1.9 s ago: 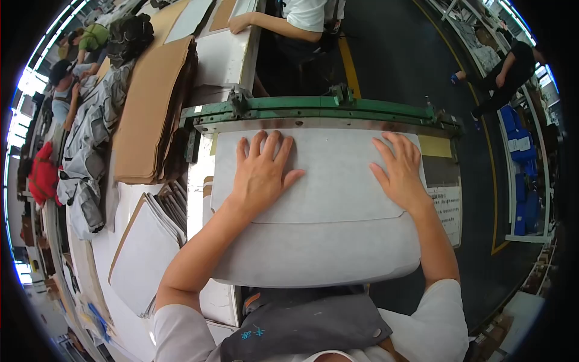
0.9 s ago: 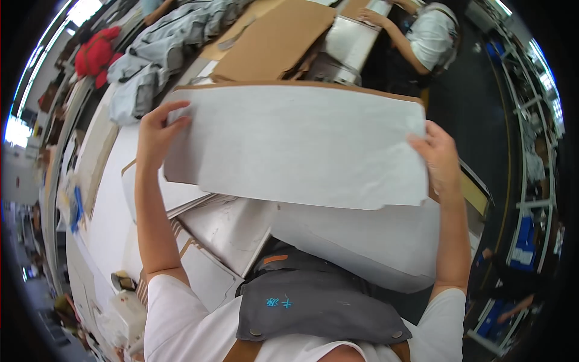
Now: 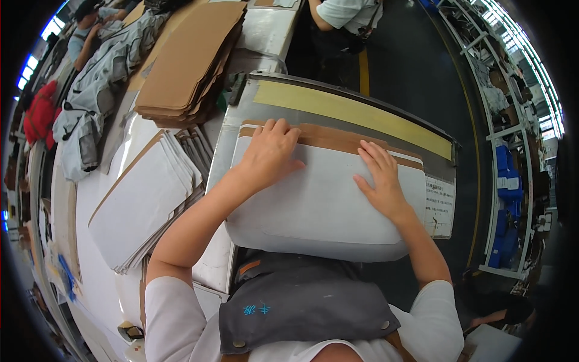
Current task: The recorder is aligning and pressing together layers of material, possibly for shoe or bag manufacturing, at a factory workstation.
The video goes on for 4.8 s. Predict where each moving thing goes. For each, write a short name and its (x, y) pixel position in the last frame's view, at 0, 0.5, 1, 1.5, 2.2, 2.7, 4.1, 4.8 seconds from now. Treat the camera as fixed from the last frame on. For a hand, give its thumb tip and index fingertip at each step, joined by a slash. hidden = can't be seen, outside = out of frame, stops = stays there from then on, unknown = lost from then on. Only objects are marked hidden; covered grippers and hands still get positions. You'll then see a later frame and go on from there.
white panel with brown edge: (326, 195) (326, 192) (343, 187) (342, 149) (344, 146) hidden (339, 148) (339, 149)
left hand: (299, 159)/(301, 131) (293, 157)/(295, 131) (302, 137)/(300, 129) (326, 145)/(325, 117) (319, 138)/(319, 108) unknown
right hand: (356, 178)/(361, 150) (352, 179)/(359, 148) (415, 163)/(418, 158) (381, 153)/(384, 132) (378, 152)/(385, 129) unknown

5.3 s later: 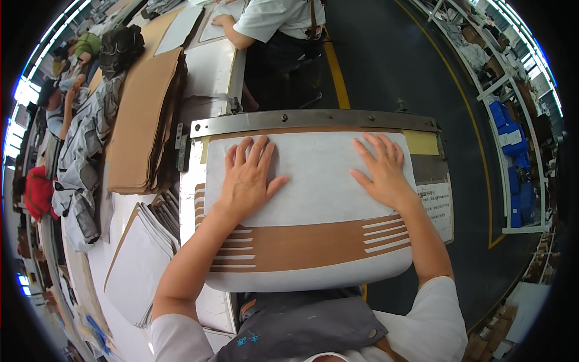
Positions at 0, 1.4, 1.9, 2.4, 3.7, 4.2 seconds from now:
white panel with brown edge: (309, 178) (308, 176) (311, 170) (177, 162) (135, 262) (135, 262)
left hand: (283, 176)/(269, 144) (232, 164)/(208, 138) (241, 158)/(223, 143) (130, 203)/(136, 195) (267, 274)/(265, 248) (265, 271)/(264, 254)
right hand: (352, 173)/(357, 144) (381, 155)/(394, 130) (413, 142)/(415, 138) (490, 41)/(481, 18) (323, 263)/(312, 224) (318, 259)/(310, 228)

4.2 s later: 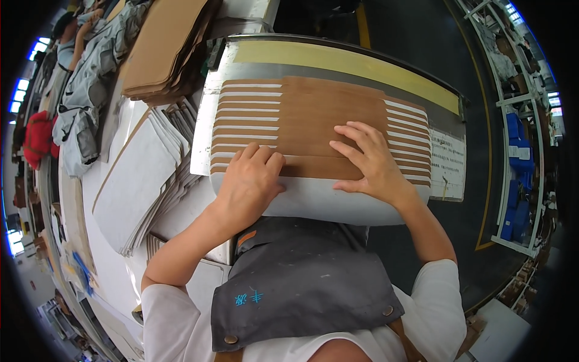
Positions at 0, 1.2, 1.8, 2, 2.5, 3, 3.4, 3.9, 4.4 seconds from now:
white panel with brown edge: (317, 194) (346, 141) (335, 106) (334, 108) (334, 108) (334, 110) (332, 111) (333, 109) (336, 115)
left hand: (277, 189)/(283, 165) (270, 87)/(265, 79) (314, 94)/(312, 63) (313, 97)/(310, 67) (311, 98)/(308, 66) (304, 101)/(304, 66) unknown
right hand: (336, 184)/(334, 147) (442, 110)/(445, 100) (380, 104)/(378, 80) (383, 108)/(383, 84) unknown

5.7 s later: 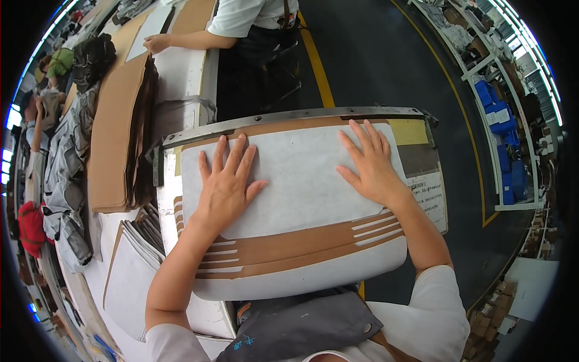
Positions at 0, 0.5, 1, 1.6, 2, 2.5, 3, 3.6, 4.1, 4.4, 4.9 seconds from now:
white panel with brown edge: (292, 178) (293, 179) (290, 182) (293, 173) (296, 170) (132, 274) (129, 281) stops
white panel with brown edge: (305, 279) (305, 279) (305, 279) (305, 279) (305, 279) (305, 279) (305, 279) (290, 274) (303, 302) (295, 185) (293, 174)
left hand: (260, 181)/(248, 147) (260, 180)/(248, 147) (264, 180)/(247, 148) (214, 171)/(186, 137) (197, 190)/(192, 188) (100, 315)/(100, 314) (216, 281)/(204, 265) (257, 273)/(250, 255) (216, 312)/(210, 311) (220, 155)/(216, 125) (264, 169)/(251, 136)
right hand: (338, 169)/(342, 135) (338, 168)/(342, 135) (341, 168)/(346, 139) (378, 151)/(393, 117) (391, 120)/(402, 97) (134, 217)/(143, 219) (266, 223)/(260, 204) (309, 268)/(295, 251) (402, 271)/(405, 263) (360, 129)/(358, 117) (339, 153)/(336, 127)

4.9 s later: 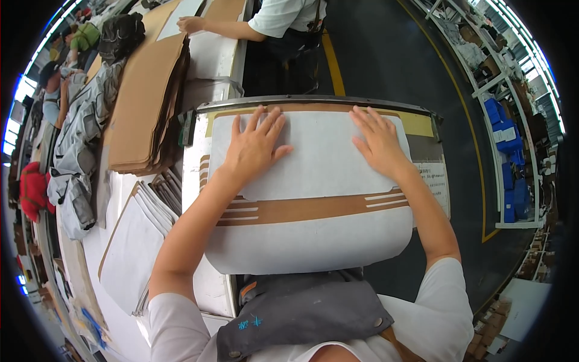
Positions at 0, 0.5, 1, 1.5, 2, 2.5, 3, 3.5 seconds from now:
left hand: (286, 145)/(278, 115) (282, 152)/(274, 122) (289, 153)/(278, 120) (291, 157)/(277, 123) (293, 159)/(279, 124) unknown
right hand: (354, 140)/(353, 116) (352, 147)/(353, 123) (354, 152)/(356, 125) (346, 154)/(345, 126) (353, 155)/(355, 126) unknown

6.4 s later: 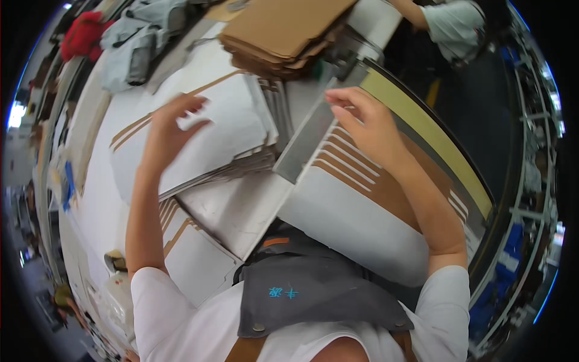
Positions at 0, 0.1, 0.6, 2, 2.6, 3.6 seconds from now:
white panel with brown edge: (357, 226) (357, 226) (364, 231) (431, 172) (407, 170) (405, 172)
left hand: (197, 127)/(194, 105) (313, 189)/(332, 162) (346, 205)/(367, 184) (407, 107)/(415, 93) (402, 159)/(414, 131) (397, 160)/(409, 129)
right hand: (331, 110)/(327, 94) (399, 182)/(400, 158) (389, 231)/(402, 203) (484, 198)/(483, 194) (441, 191)/(451, 174) (440, 194)/(453, 176)

